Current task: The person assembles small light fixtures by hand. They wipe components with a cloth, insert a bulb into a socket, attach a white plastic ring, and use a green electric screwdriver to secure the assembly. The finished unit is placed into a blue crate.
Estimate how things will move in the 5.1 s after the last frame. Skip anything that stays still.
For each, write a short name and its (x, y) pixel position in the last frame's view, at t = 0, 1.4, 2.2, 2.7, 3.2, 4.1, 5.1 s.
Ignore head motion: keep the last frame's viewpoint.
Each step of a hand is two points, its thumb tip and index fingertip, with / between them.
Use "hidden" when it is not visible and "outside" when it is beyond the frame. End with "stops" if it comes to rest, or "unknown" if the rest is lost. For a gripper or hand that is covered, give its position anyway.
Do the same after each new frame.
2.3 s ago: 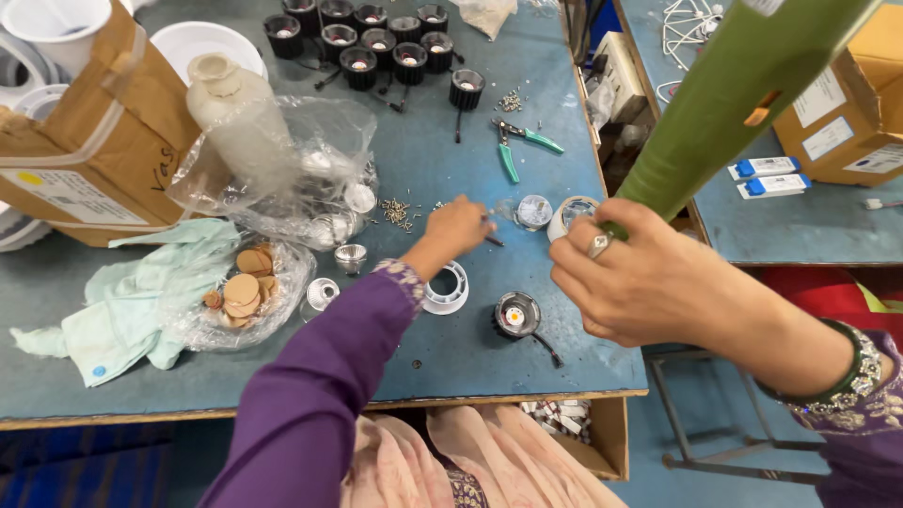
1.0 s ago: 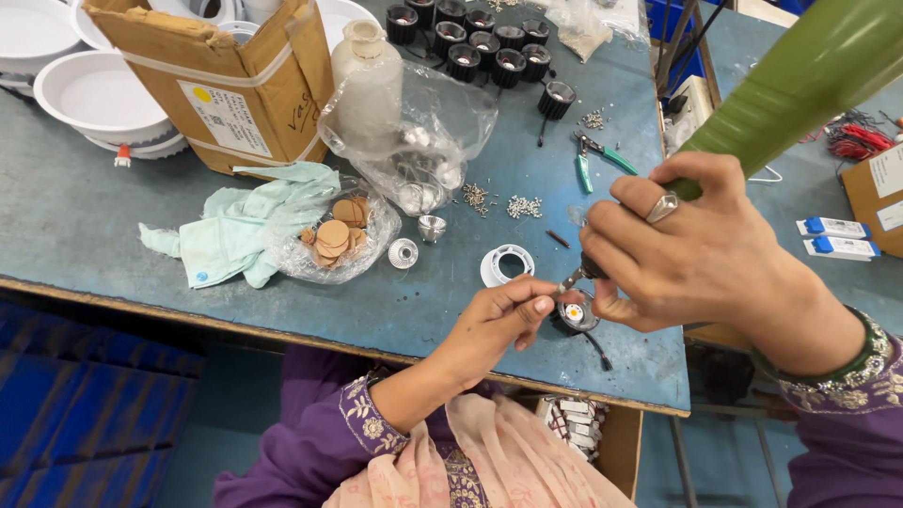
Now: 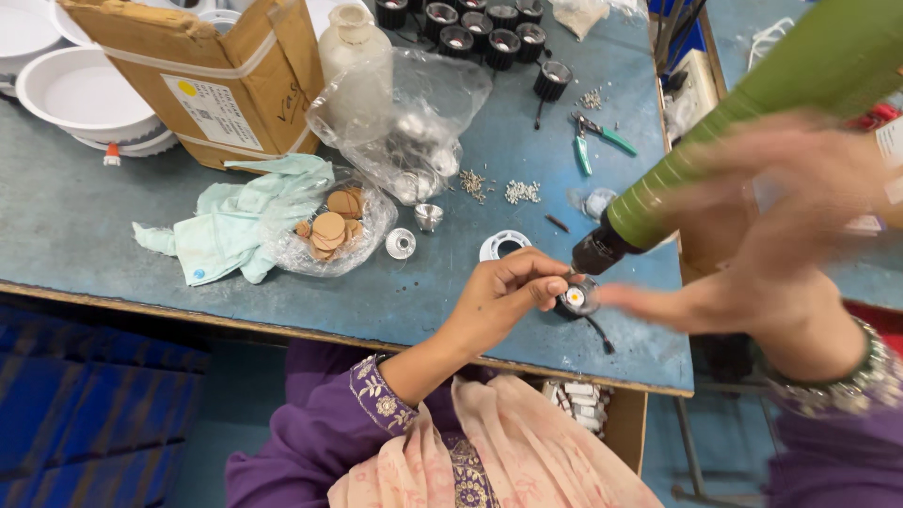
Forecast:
green electric screwdriver: (734, 134) (696, 165) stops
left hand: (560, 283)/(572, 280) (361, 320)/(365, 306) (414, 283)/(399, 244) (510, 279)/(509, 243) (492, 278)/(500, 248) (262, 241)/(265, 261) (313, 221)/(305, 198)

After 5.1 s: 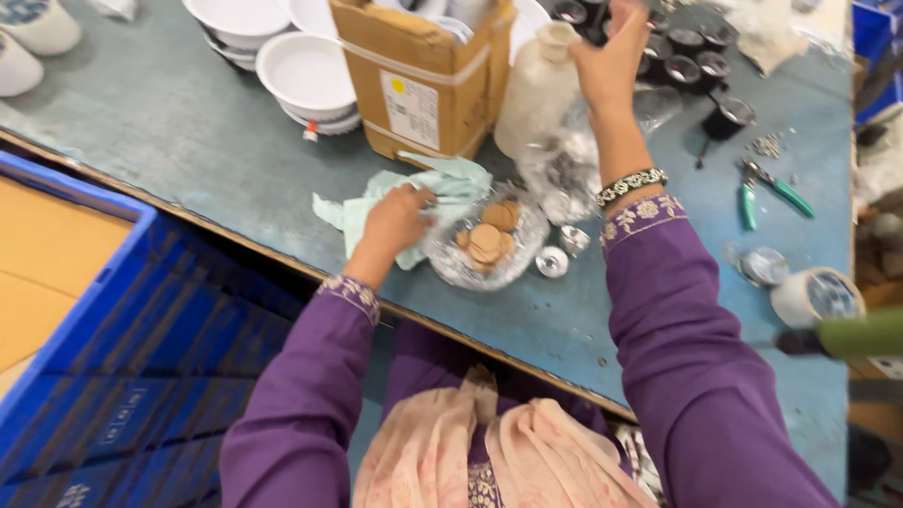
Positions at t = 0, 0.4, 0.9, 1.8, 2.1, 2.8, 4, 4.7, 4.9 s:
mint green cloth: (402, 209) (412, 201) (402, 220) (399, 230) (401, 232) (417, 236) (345, 223) (315, 234) (321, 271)
translucent plastic bottle: (539, 92) (539, 86) (546, 37) (506, 104) (504, 97) (521, 98) (575, 15) (541, 100) (541, 100)
left hand: (443, 218)/(440, 195) (416, 178)/(416, 182) (419, 210)/(410, 203) (431, 211)/(430, 179) (435, 211)/(433, 180) (423, 198)/(434, 187) (308, 188)/(327, 176) (307, 230)/(278, 203) (324, 287)/(296, 253)
right hand: (543, 28)/outside (508, 97)/(583, 31) (524, 94)/outside (492, 153)/(463, 98) (489, 148)/(461, 97) (508, 158)/(478, 96) (543, 4)/outside (564, 161)/(623, 106) (648, 275)/(693, 243)

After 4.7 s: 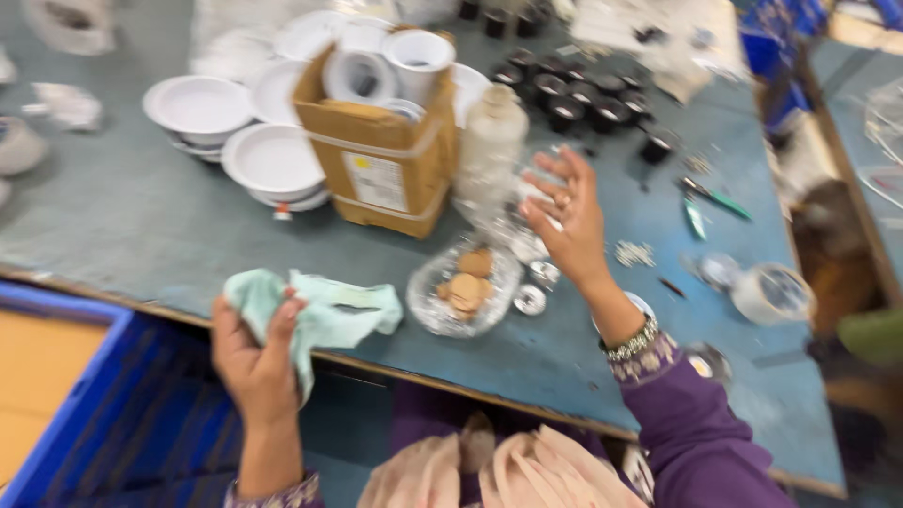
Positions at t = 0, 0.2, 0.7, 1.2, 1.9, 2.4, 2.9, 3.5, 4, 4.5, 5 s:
mint green cloth: (303, 313) (293, 354) (464, 411) (476, 359) (485, 386) (482, 378) (482, 368) (489, 368) (475, 379) (476, 373) (493, 370)
white plastic ring: (632, 313) (632, 313) (601, 319) (560, 348) (561, 349) (561, 349) (566, 350) (570, 347) (565, 347) (571, 347) (575, 348)
left hand: (292, 306)/(260, 285) (317, 361)/(285, 333) (519, 398)/(527, 363) (533, 360)/(558, 336) (532, 372)/(557, 368) (520, 343)/(551, 335) (542, 354)/(554, 334) (558, 366)/(571, 346) (546, 380)/(561, 359) (541, 358)/(555, 334) (555, 352)/(569, 334)
right hand: (525, 203)/(567, 148) (621, 294)/(655, 259) (577, 334)/(622, 296) (540, 378)/(570, 324) (543, 382)/(569, 326) (542, 378)/(572, 322) (542, 379)/(572, 324) (550, 376)/(572, 323) stops

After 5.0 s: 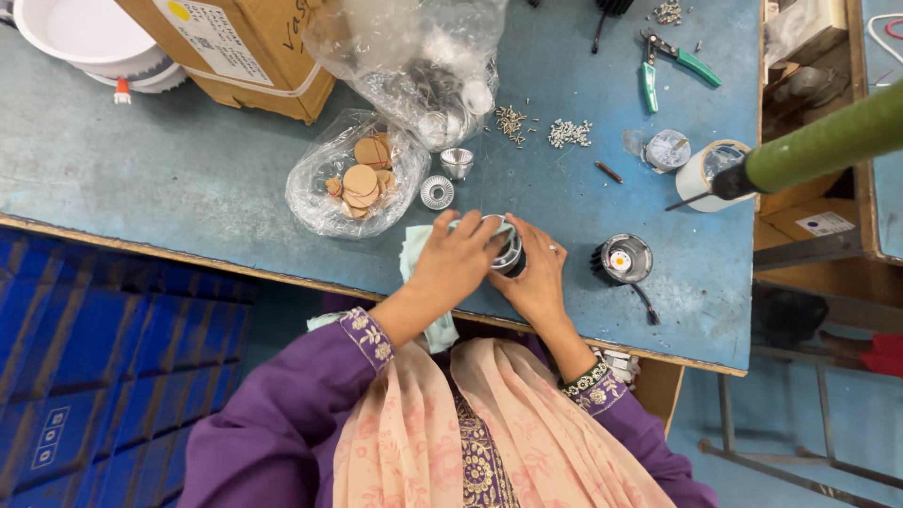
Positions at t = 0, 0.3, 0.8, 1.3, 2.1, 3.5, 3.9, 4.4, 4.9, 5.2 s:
mint green cloth: (420, 271) (390, 274) (394, 299) (380, 297) (467, 317) (429, 276) (421, 303) stops
white plastic ring: (501, 246) (493, 244) (526, 223) stops
black LED housing with wire: (621, 260) (621, 260) (621, 260) (621, 260) (568, 284) (522, 300) (524, 303) (522, 307) stops
left hand: (487, 250)/(502, 230) (444, 252)/(463, 231) (387, 274)/(392, 242) (376, 269)/(381, 236) (489, 309)/(510, 283) (491, 315)/(502, 296) (495, 335)/(512, 316) (499, 338)/(523, 317) (494, 332)/(516, 311) (495, 341)/(518, 325)
right hand: (486, 271)/(509, 217) (477, 271)/(509, 214) (504, 248)/(546, 202) (580, 304)/(611, 298) (553, 304)/(596, 265) (512, 324)/(521, 267) (512, 320)/(524, 268) (516, 320)/(526, 272) (507, 323)/(520, 274) (511, 325)/(520, 277)

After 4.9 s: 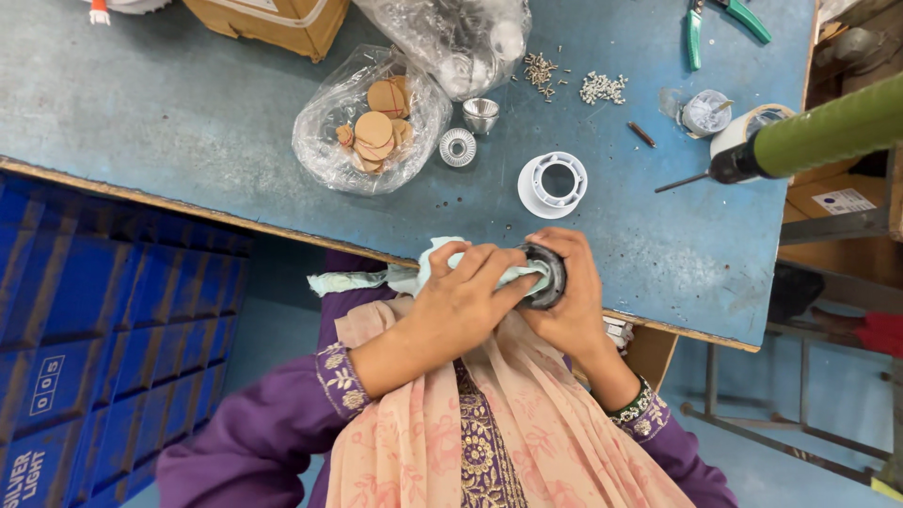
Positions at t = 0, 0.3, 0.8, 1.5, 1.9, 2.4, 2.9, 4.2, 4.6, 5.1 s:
mint green cloth: (435, 265) (437, 267) (436, 256) (448, 276) (220, 164) (193, 127) stops
black LED housing with wire: (539, 275) (539, 278) (538, 273) (556, 269) (576, 258) (543, 248) (523, 239) (480, 243) (483, 242) (501, 224)
silver reflector lens: (457, 147) (457, 147) (457, 147) (457, 147) (457, 147) (464, 150) (461, 193) (476, 239) (480, 242) (493, 228)
left hand: (508, 299)/(531, 279) (507, 308)/(531, 293) (508, 294)/(527, 278) (445, 245)/(460, 213) (186, 129)/(150, 104) (460, 173)/(462, 124) (456, 209)/(470, 159) (455, 251)/(484, 227) (462, 246)/(487, 230) (483, 238)/(509, 211)
right hand: (519, 290)/(538, 241) (522, 292)/(538, 244) (528, 289)/(542, 241) (533, 284)/(561, 234) (540, 278)/(588, 233) (513, 265)/(557, 223) (498, 261)/(531, 208) (476, 272)/(484, 209) (481, 271)/(498, 212) (511, 237)/(514, 226)

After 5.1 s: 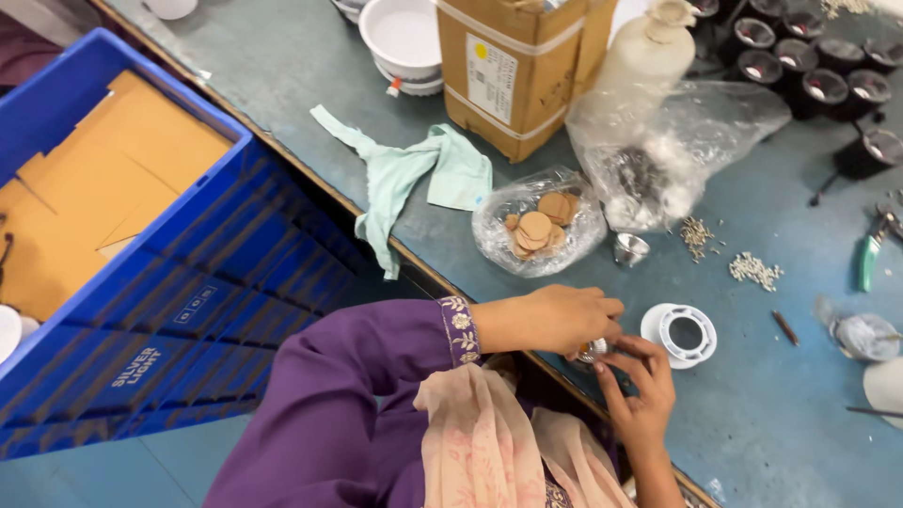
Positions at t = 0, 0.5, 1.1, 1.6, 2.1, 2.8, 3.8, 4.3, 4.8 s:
white plastic ring: (679, 334) (679, 334) (679, 334) (679, 334) (679, 334) (679, 334) (679, 334) (635, 360) (649, 361)
black LED housing with wire: (595, 350) (577, 353) (565, 360) (561, 366) (565, 357) (577, 357) (581, 332) (631, 336) (607, 345)
silver reflector lens: (593, 349) (574, 352) (565, 358) (561, 364) (566, 356) (589, 347) hidden hidden hidden
left hand: (572, 355)/(608, 342) (565, 339)/(588, 319) (557, 341)/(563, 331) (556, 349)/(561, 339) (551, 367)/(565, 325) (551, 393)/(568, 316) (581, 344)/(591, 306) (619, 364)/(643, 302) (606, 378)/(617, 312)
right hand: (599, 366)/(607, 358) (587, 376)/(595, 365) (564, 390)/(577, 373) (565, 398)/(575, 381) (552, 389)/(589, 345) (574, 383)/(617, 339) (662, 365)/(714, 336) (595, 372)/(679, 334) (577, 374)/(661, 333)

